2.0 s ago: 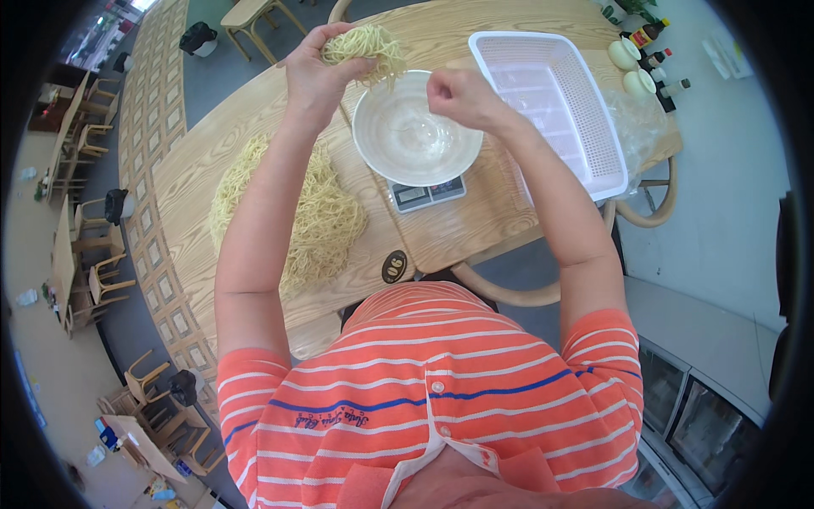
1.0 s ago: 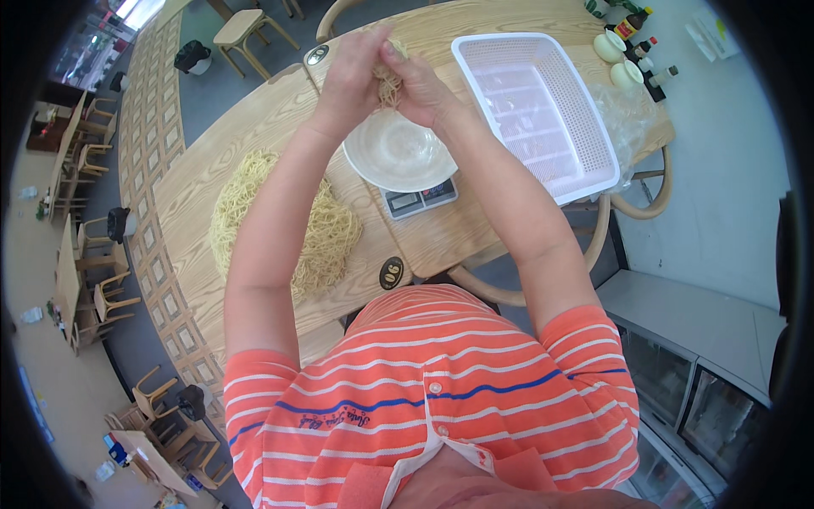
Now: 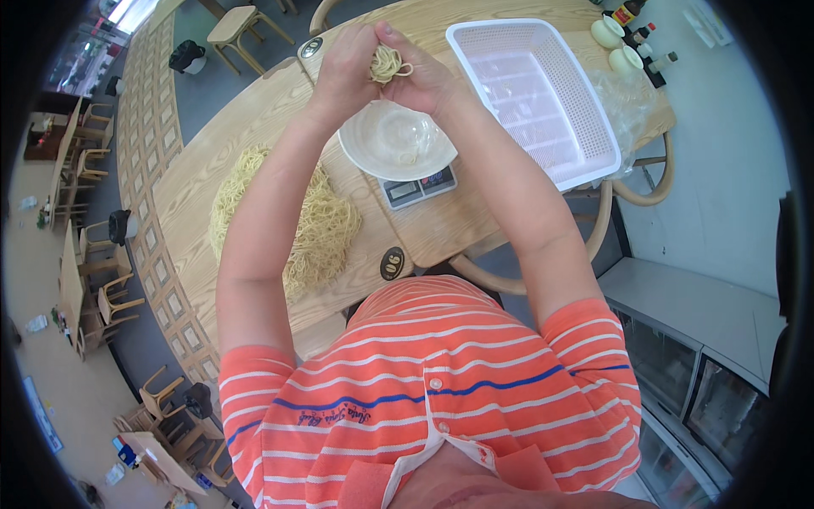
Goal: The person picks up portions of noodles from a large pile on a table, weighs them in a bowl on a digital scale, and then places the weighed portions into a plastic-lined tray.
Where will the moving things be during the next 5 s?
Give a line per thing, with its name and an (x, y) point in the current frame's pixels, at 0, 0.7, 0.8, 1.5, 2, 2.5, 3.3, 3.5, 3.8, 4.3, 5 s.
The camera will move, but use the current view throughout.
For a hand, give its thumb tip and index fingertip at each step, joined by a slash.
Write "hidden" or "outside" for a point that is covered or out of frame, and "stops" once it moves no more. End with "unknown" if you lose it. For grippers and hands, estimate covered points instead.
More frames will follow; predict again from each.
ball of yellow noodles: (387, 65) (375, 56) (361, 49) (353, 55) (350, 57) (347, 62) (349, 73) (347, 73) (354, 75) (367, 74) (394, 78)
left hand: (386, 73)/(386, 30) (382, 78)/(367, 34) (368, 67)/(355, 25) (356, 81)/(351, 32) (356, 82)/(347, 37) (355, 86)/(345, 42) (356, 96)/(345, 54) (352, 93)/(342, 53) (362, 93)/(351, 56) (369, 80)/(362, 51) (379, 85)/(406, 31)
right hand: (384, 25)/(355, 41) (364, 72)/(363, 52) (385, 76)/(379, 74) (413, 155)/(412, 148) (411, 147)/(412, 145) (415, 150)/(414, 144) (424, 130)/(421, 128) (422, 129)/(424, 124) (383, 93)/(386, 91) (371, 63)/(374, 62) (403, 37)/(366, 63)

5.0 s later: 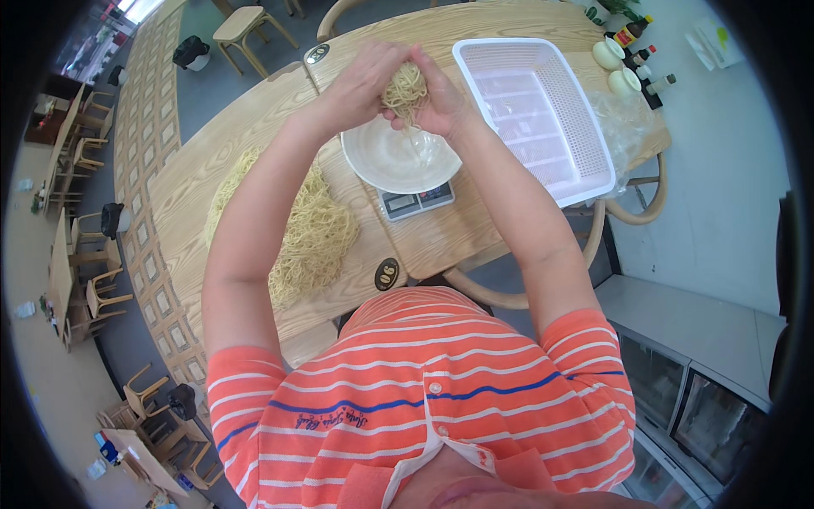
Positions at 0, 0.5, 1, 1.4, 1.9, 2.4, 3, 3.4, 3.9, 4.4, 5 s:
ball of yellow noodles: (403, 90) (383, 88) (387, 52) (414, 85) (401, 85) (359, 65) (360, 85) (389, 91) (404, 98) (482, 82) (566, 126)
left hand: (387, 96)/(419, 45) (400, 98)/(398, 70) (387, 75)/(390, 29) (397, 91)/(420, 48) (407, 106)/(389, 67) (370, 86)/(356, 43) (373, 104)/(364, 68) (401, 116)/(391, 59) (406, 118)/(412, 73) (461, 88)/(465, 59) (528, 205)/(534, 173)
right hand: (415, 50)/(377, 73) (397, 55)/(370, 79) (437, 52)/(405, 70) (426, 50)/(380, 61) (395, 64)/(377, 80) (392, 152)/(393, 144) (386, 97)/(385, 94) (402, 63)/(401, 62) (398, 73)/(395, 72) (490, 69)/(456, 61) (575, 120)/(560, 111)

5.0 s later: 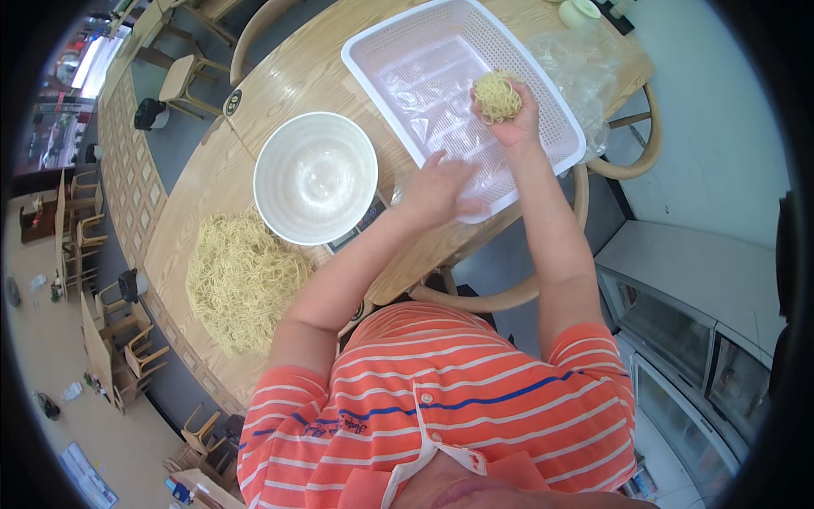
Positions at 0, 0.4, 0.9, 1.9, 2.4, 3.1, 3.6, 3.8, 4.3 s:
ball of yellow noodles: (496, 97) (464, 76) (441, 52) stops
loose bunch of yellow noodles: hidden hidden hidden hidden hidden (124, 336) (156, 330) (147, 333) (119, 339)
white plastic-lined tray: (460, 104) (454, 116) (453, 113) (438, 117) stops
left hand: (475, 204)/(474, 165) (467, 247)/(462, 232) (462, 247)/(459, 234) (465, 247)/(477, 218) (238, 298)/(216, 286) (129, 335)/(119, 321) (164, 332)/(151, 314) (232, 322)/(214, 304) (127, 338)/(105, 323)
right hand: (513, 81)/(494, 74) (467, 59)/(462, 59) (435, 63)/(440, 42) outside (287, 254)/(281, 251) (197, 322)/(173, 291) (229, 288)/(231, 279) (251, 245)/(243, 236) (143, 350)/(105, 333)

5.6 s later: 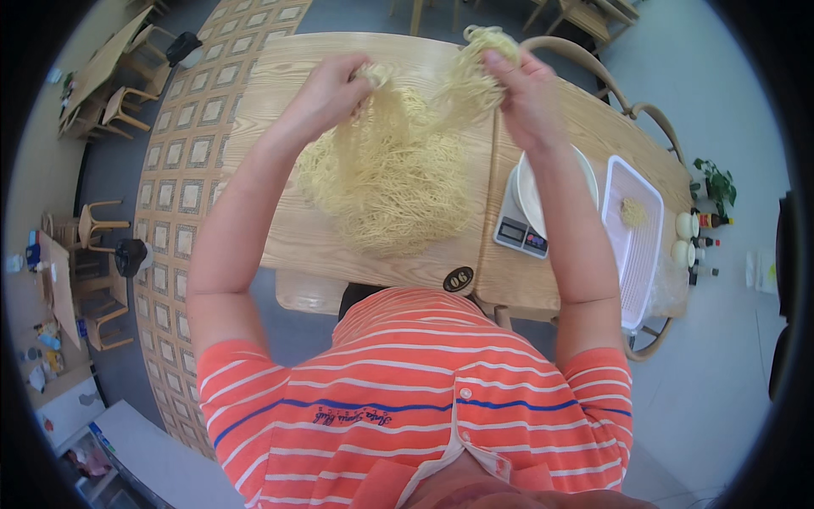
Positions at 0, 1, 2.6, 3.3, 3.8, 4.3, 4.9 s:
loose bunch of yellow noodles: (481, 70) (556, 193) (556, 193) (556, 193) hidden hidden hidden
left hand: (376, 83)/(380, 82) (346, 134)/(353, 130) (433, 138)/(440, 115) (358, 190)/(370, 165) (304, 273)/(300, 257) (321, 412)/(314, 409) unknown
right hand: (487, 52)/(476, 47) (542, 161)/(542, 151) (706, 163)/(697, 162) (426, 131)/(416, 114) (409, 141)/(392, 117) (398, 135)/(384, 111) (370, 107)/(354, 89)

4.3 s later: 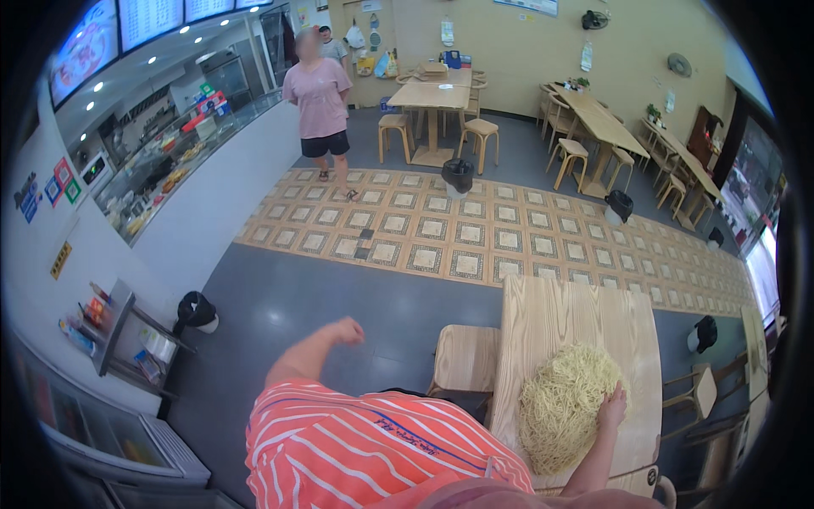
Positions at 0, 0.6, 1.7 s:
left hand: (352, 335)/(354, 329) (221, 101)/(226, 68) (225, 100)/(235, 77)
right hand: (603, 396)/(618, 381) (633, 363)/(643, 349) (453, 321)/(455, 314)

